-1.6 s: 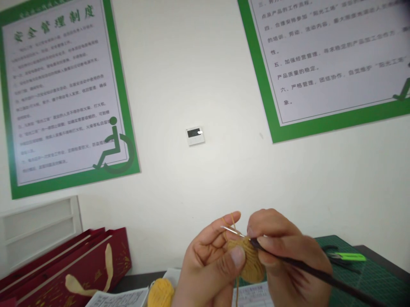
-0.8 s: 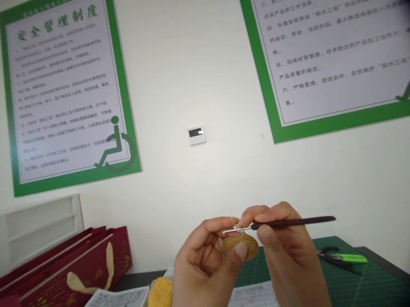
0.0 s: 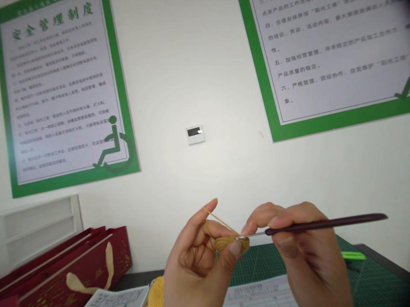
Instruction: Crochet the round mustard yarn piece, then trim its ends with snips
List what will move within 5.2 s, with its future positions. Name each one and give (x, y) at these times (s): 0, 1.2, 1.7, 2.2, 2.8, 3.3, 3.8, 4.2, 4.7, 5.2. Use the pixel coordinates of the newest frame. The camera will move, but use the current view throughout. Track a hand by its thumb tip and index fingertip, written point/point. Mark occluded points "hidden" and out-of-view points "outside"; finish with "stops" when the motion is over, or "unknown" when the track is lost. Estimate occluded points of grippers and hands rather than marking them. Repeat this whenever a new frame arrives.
round mustard crochet piece: (231, 244) (227, 244) (231, 248) (240, 265) (231, 243) (232, 244) (228, 246) (236, 249) (229, 249) (228, 243)
dark-handled crochet hook: (310, 226) (318, 255) (284, 244) (292, 227) (281, 217) (305, 222) (289, 277) (285, 253) (295, 220) (272, 263)
left hand: (243, 237)/(215, 201) (240, 233)/(207, 197) (238, 238)/(213, 199) (240, 252)/(232, 205) (244, 240)/(220, 206) (244, 238)/(221, 208) (241, 241)/(216, 207) (240, 243)/(219, 202) (239, 238)/(211, 197) (242, 238)/(216, 200)
right hand: (277, 228)/(273, 231) (272, 239)/(273, 238) (248, 237)/(255, 245) (292, 228)/(282, 235) (271, 219)/(265, 221) (282, 225)/(278, 228) (260, 258)/(254, 267) (252, 248)/(256, 249) (281, 217)/(271, 225) (245, 244)/(246, 254)

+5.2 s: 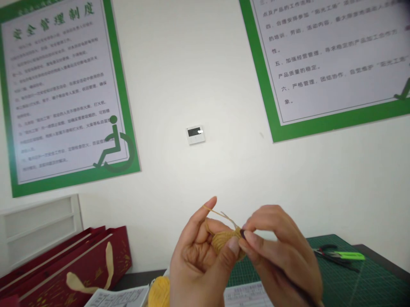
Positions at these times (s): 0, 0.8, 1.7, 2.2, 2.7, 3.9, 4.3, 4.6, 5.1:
round mustard crochet piece: (228, 243) (236, 250) (227, 243) (235, 253) (228, 245) (237, 263) (227, 245) (226, 244) (223, 242)
dark-handled crochet hook: (272, 263) (263, 222) (314, 233) (296, 264) (284, 270) (275, 222) (273, 219) (284, 217) (318, 258)
left hand: (241, 238)/(216, 200) (246, 246)/(228, 209) (242, 237)/(219, 208) (243, 244)/(222, 205) (238, 234)/(211, 200) (239, 252)/(230, 215) (242, 240)/(224, 213) (242, 240)/(220, 214) (238, 237)/(220, 213)
right hand: (244, 243)/(246, 253) (260, 215)/(255, 231) (277, 234)/(273, 232) (254, 246)/(255, 246) (249, 251)/(252, 251) (280, 215)/(273, 238) (264, 219)/(259, 223) (275, 219)/(268, 222) (267, 243)/(263, 243)

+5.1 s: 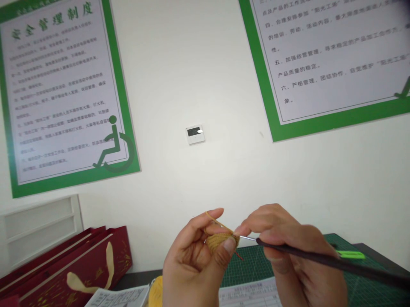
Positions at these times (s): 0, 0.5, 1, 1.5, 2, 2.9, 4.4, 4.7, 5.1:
round mustard crochet piece: (222, 242) (232, 252) (226, 240) (228, 245) (241, 261) (227, 244) (233, 253) (229, 245) (227, 245)
dark-handled crochet hook: (317, 258) (288, 274) (259, 268) (251, 222) (295, 250) (283, 214) (285, 272) (267, 267) (320, 240)
left hand: (238, 236)/(219, 213) (243, 243)/(221, 209) (238, 234)/(213, 202) (233, 235)/(216, 205) (241, 247)/(230, 206) (243, 239)/(224, 215) (243, 246)/(224, 213) (235, 238)/(218, 205) (236, 235)/(213, 202)
right hand: (266, 243)/(263, 243) (262, 256)/(260, 260) (247, 243)/(243, 252) (249, 213)/(251, 233) (271, 245)/(269, 243) (275, 217)/(268, 219) (257, 250)/(257, 253) (249, 243)/(246, 257) (276, 230)/(268, 233)

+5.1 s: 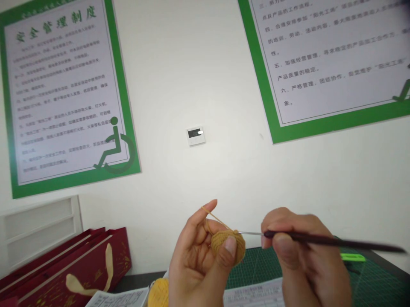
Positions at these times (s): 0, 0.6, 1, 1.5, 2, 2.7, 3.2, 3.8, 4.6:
round mustard crochet piece: (229, 246) (228, 245) (243, 262) (232, 250) (232, 249) (228, 245) (233, 253) (229, 245) (245, 261)
dark-handled crochet hook: (319, 240) (282, 260) (293, 230) (257, 221) (271, 219) (309, 227) (295, 267) (308, 270) (298, 265)
left hand: (237, 236)/(215, 204) (238, 238)/(217, 204) (241, 252)/(231, 208) (243, 242)/(221, 202) (244, 243)/(222, 207) (244, 239)/(221, 213) (245, 245)/(223, 210) (238, 235)/(211, 200) (246, 249)/(232, 207)
right hand: (277, 231)/(269, 234) (249, 243)/(250, 251) (285, 231)/(276, 229) (257, 212)/(252, 232) (264, 222)/(257, 225) (284, 233)/(276, 232) (257, 251)/(257, 254) (264, 245)/(263, 245) (268, 251)/(267, 251)

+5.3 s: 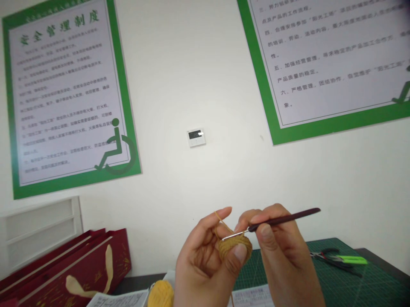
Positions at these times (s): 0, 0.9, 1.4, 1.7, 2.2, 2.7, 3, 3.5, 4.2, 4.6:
round mustard crochet piece: (235, 248) (228, 244) (236, 257) (233, 258) (235, 257) (230, 252) (245, 270) (236, 257) (231, 251) (231, 251)
dark-handled crochet hook: (272, 223) (319, 268) (299, 254) (268, 271) (291, 219) (264, 268) (291, 245) (266, 227) (298, 222) (321, 255)
left hand: (248, 243)/(228, 213) (244, 239)/(221, 214) (239, 242)/(218, 207) (234, 241)/(211, 205) (241, 243)/(214, 202) (240, 239)/(213, 201) (243, 253)/(224, 204) (243, 246)/(223, 209) (242, 240)/(217, 211) (245, 243)/(219, 214)
right hand: (263, 226)/(257, 226) (273, 254)/(266, 251) (262, 248)/(264, 246) (253, 252)/(252, 265) (279, 218)/(269, 230) (248, 245)/(247, 255) (276, 246)/(270, 243) (250, 232)/(252, 233) (276, 228)/(274, 227) (271, 247)/(269, 243)

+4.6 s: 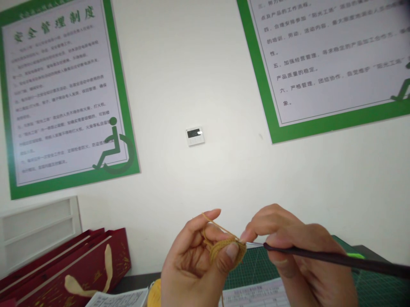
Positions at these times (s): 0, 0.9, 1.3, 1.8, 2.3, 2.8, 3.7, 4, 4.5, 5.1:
round mustard crochet piece: (228, 252) (232, 253) (230, 251) (228, 248) (236, 256) (232, 252) (237, 258) (240, 267) (233, 257) (233, 254)
dark-handled crochet hook: (320, 256) (319, 267) (293, 284) (297, 280) (289, 282) (266, 269) (268, 268) (303, 235) (260, 223) (284, 214)
left hand: (243, 243)/(217, 214) (241, 241)/(217, 209) (241, 241)/(213, 209) (241, 239)/(215, 214) (247, 242)/(217, 212) (244, 239)/(207, 199) (243, 241)/(217, 201) (239, 249)/(225, 203) (235, 240)/(207, 196) (241, 238)/(212, 202)
right hand: (270, 247)/(267, 243) (276, 253)/(275, 247) (263, 255)/(265, 279) (266, 254)/(264, 271) (261, 254)/(258, 267) (252, 244)/(249, 254) (254, 242)/(253, 260) (285, 239)/(280, 236) (255, 215)/(258, 242) (278, 216)/(271, 220)

